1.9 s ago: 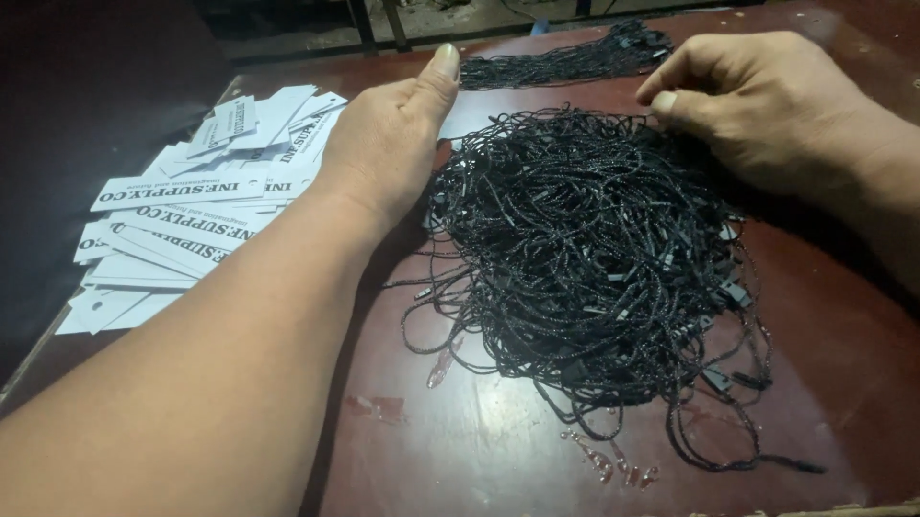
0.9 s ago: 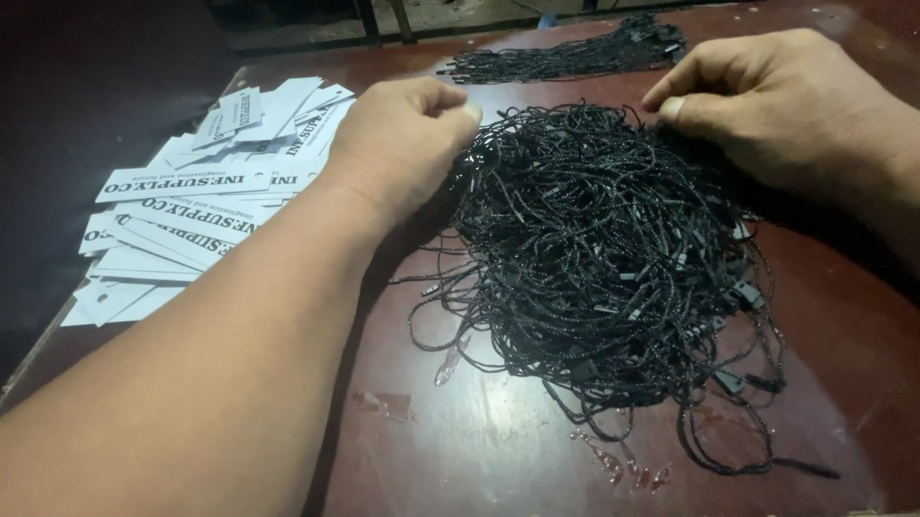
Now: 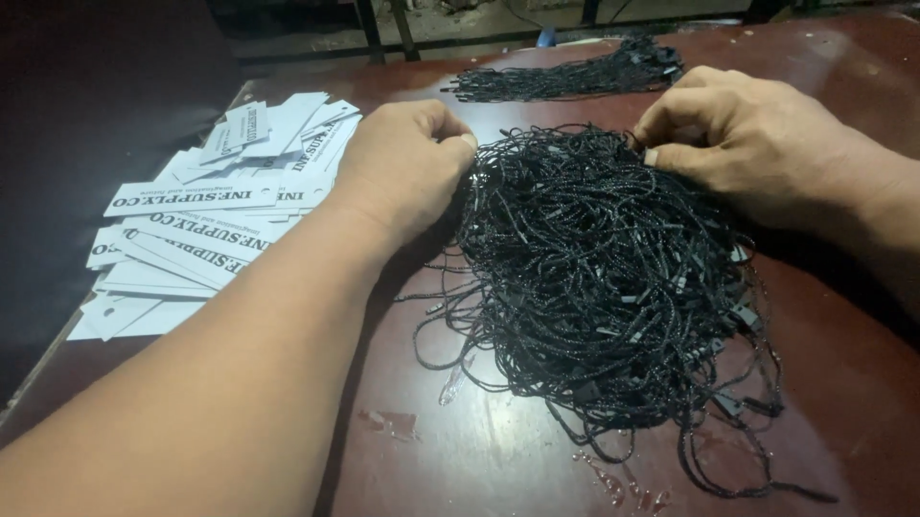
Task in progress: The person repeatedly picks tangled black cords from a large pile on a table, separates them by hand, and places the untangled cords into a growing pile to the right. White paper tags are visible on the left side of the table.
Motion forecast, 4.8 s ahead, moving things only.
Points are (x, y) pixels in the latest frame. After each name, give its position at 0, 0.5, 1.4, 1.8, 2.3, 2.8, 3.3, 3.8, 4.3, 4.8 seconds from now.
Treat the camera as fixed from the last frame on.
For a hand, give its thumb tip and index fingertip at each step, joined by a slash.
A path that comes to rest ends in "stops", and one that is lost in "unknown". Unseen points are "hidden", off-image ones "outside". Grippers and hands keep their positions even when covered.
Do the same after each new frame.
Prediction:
right hand: (652, 160)/(638, 152) (647, 159)/(644, 147) (673, 95)/(664, 94) (653, 112)/(682, 109) (653, 101)/(685, 100) (654, 93)/(675, 108) (677, 89)/(676, 78) (677, 95)/(672, 87) (685, 95)/(677, 91) (686, 96)/(681, 85)

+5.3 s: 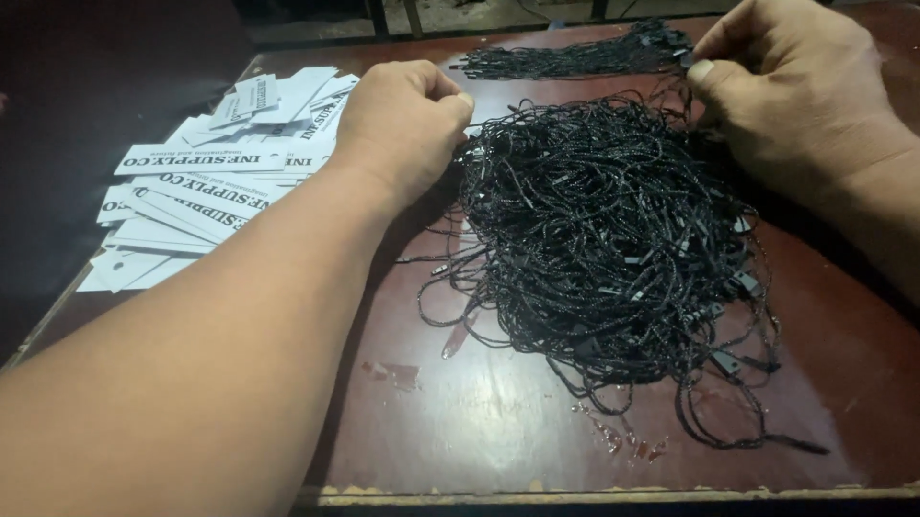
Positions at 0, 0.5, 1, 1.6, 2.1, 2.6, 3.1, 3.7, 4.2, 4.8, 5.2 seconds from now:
black cord with plastic fastener: (676, 85) (671, 80) (680, 79) (681, 82) (688, 80) (679, 87) (680, 89) (676, 99) (671, 93) (665, 107) (660, 116)
left hand: (460, 107)/(470, 120) (457, 107)/(468, 119) (461, 107)/(471, 119) (463, 108)/(473, 122) (465, 112)/(477, 123) (463, 113)/(470, 126) (460, 115)/(470, 128) (532, 44)/(539, 20) unknown
right hand: (702, 64)/(699, 66) (690, 69)/(688, 62) (701, 62)/(698, 68) (696, 66)/(699, 82) (693, 79)/(701, 118) (702, 75)/(697, 68) (702, 79)/(696, 69) (692, 92)/(678, 72) (699, 82)/(677, 68) (655, 74)/(656, 78) (693, 71)/(688, 89)

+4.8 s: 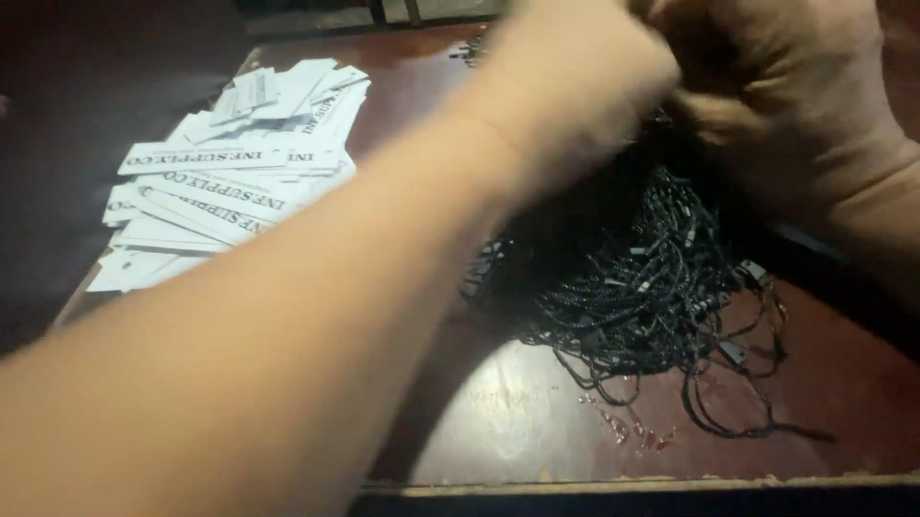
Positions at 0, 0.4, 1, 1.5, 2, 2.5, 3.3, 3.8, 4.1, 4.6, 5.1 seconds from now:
black cord with plastic fastener: (665, 92) (660, 102) (676, 79) (662, 74) (650, 69) (665, 55) (694, 85) (661, 63) (664, 75) (650, 70) (650, 78)
tangled pile of black cords: (609, 244) (609, 244) (623, 258) (626, 253) (618, 245) (647, 196) (647, 220) (608, 235) (610, 235) (610, 237) (611, 246)
left hand: (631, 88)/(632, 89) (618, 85)/(618, 96) (641, 133)/(621, 129) (603, 105)/(591, 115) (586, 93)/(578, 115) (592, 79)/(586, 105) (605, 97)/(600, 120) (576, 97)/(588, 109) (593, 87)/(583, 113) (572, 80)/(571, 100) (576, 100)/(574, 119)
right hand: (654, 58)/(655, 63) (693, 54)/(689, 73) (706, 43)/(700, 41) (710, 52)/(711, 50) (708, 47)/(703, 47) (723, 34)/(708, 36) (753, 61)/(754, 51) (697, 24)/(697, 21) (720, 49)/(700, 36) (698, 50)/(713, 38) (684, 65)/(703, 53)

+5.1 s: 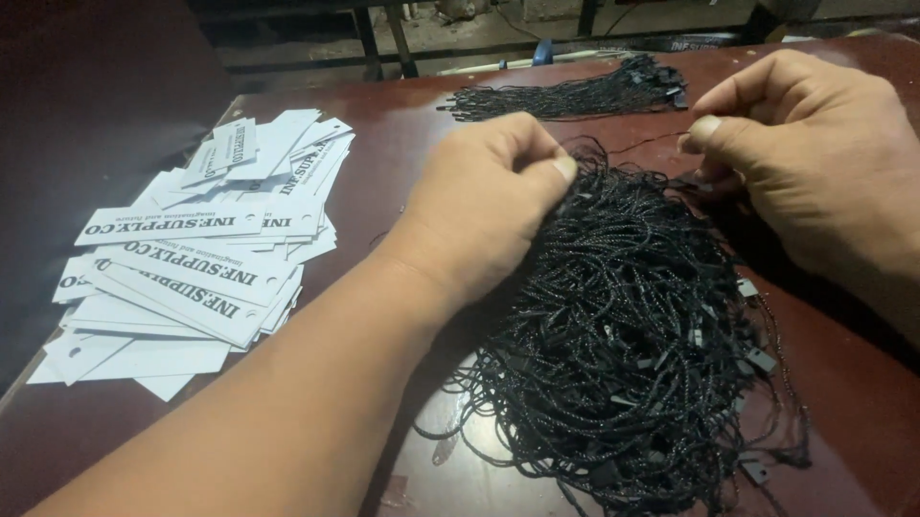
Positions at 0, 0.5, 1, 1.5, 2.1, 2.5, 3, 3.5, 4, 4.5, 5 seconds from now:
black cord with plastic fastener: (644, 141) (654, 142) (673, 150) (671, 153) (657, 115) (629, 126) (624, 122) (617, 116) (622, 113) (668, 138) (647, 127)
left hand: (568, 168)/(566, 189) (556, 129)/(516, 171) (537, 133)/(531, 153) (661, 90)/(643, 59) (613, 104)/(605, 138) (554, 142)/(551, 154) (543, 130)/(533, 156) (528, 99)/(530, 121) (516, 130)/(519, 100) (637, 114)/(612, 24) (595, 144)/(581, 162)
right hand: (679, 129)/(699, 118) (700, 106)/(713, 104) (699, 120)/(704, 110) (690, 122)/(687, 112) (701, 114)/(696, 111) (704, 109)/(704, 111) (703, 113)/(704, 112) (697, 113)/(699, 112) (714, 108)/(715, 103) (678, 132)/(672, 119) (697, 120)/(693, 122)

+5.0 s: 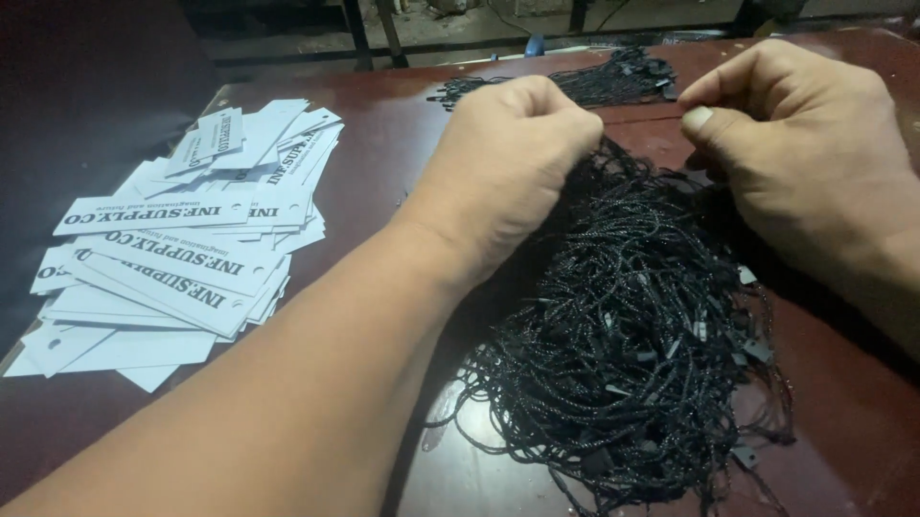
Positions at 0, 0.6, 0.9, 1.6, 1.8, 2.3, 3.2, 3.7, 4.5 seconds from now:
black cord with plastic fastener: (640, 118) (662, 134) (662, 134) (685, 75) (639, 58) (574, 108) (569, 121) (570, 109) hidden
left hand: (587, 134)/(574, 152) (539, 89)/(535, 86) (484, 90)/(509, 80) (625, 74)/(623, 92) (556, 47)/(549, 58) (457, 110)/(460, 127) (477, 135)/(465, 124) (513, 119)/(460, 106) (634, 121)/(580, 109)
right hand: (690, 112)/(685, 114) (712, 101)/(714, 94) (713, 98)/(716, 91) (734, 77)/(748, 73) (733, 82)/(747, 75) (691, 102)/(688, 99) (675, 116)/(680, 126) (638, 124)/(650, 104) (663, 156)/(655, 145)

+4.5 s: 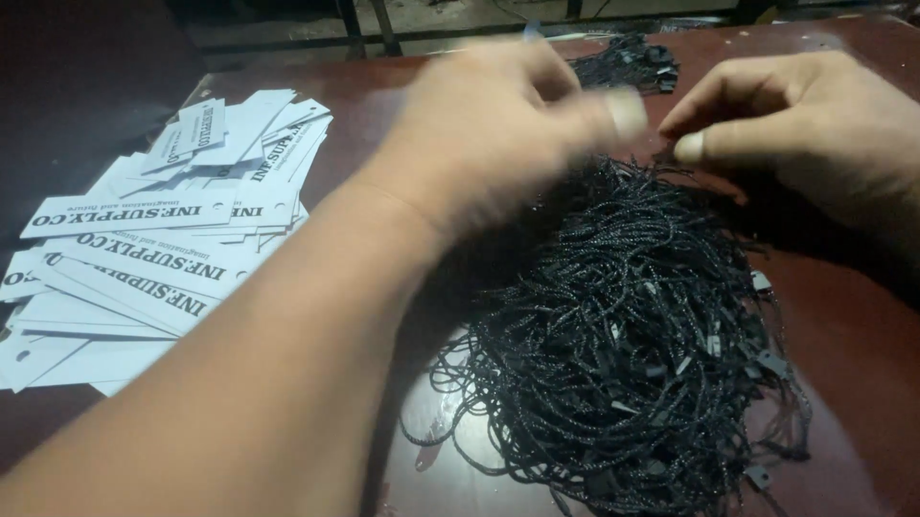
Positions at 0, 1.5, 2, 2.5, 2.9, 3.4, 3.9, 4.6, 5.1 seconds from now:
black cord with plastic fastener: hidden hidden (613, 135) (615, 127) (638, 135) (657, 107) (664, 86) (705, 87) (672, 121)
tangled pile of black cords: (612, 325) (611, 324) (609, 325) (614, 321) (621, 321) (624, 290) (631, 309) (612, 325) (620, 318)
left hand: (645, 116)/(584, 102) (581, 159)/(594, 154) (590, 138)/(611, 116) (552, 123)/(571, 123) (602, 168)/(595, 151) (614, 51)/(612, 27) (658, 124)/(658, 145) (581, 147)/(560, 156) (586, 129)/(573, 153)
right hand: (671, 152)/(662, 140) (656, 124)/(644, 128) (608, 165)/(598, 138) (646, 111)/(642, 131) (660, 110)/(651, 106) (676, 60)/(694, 67) (694, 34)/(707, 41) (759, 65)/(764, 60) (759, 59)/(761, 63)

